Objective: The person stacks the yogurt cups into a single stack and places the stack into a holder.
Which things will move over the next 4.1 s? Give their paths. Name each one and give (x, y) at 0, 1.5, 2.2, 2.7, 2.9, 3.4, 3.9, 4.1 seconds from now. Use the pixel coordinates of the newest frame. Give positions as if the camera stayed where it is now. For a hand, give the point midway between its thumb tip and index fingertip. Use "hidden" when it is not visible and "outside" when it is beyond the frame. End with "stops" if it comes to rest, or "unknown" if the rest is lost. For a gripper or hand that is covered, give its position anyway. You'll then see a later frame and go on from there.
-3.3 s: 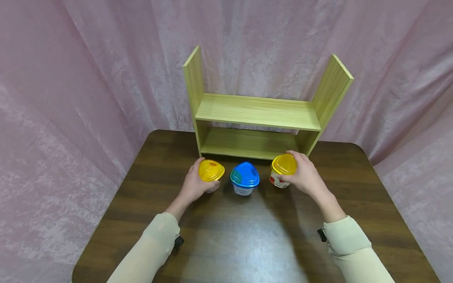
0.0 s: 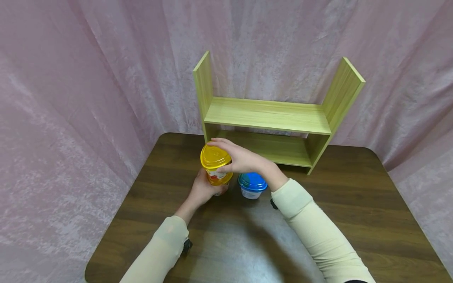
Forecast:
blue-lidded white yogurt cup: (252, 184) (250, 182) (252, 181) (254, 178) (257, 175) (264, 163) (263, 150) (261, 145)
right hand: (210, 158) (243, 178) (246, 176) (249, 172) (251, 169) (259, 158) (258, 145) (256, 141)

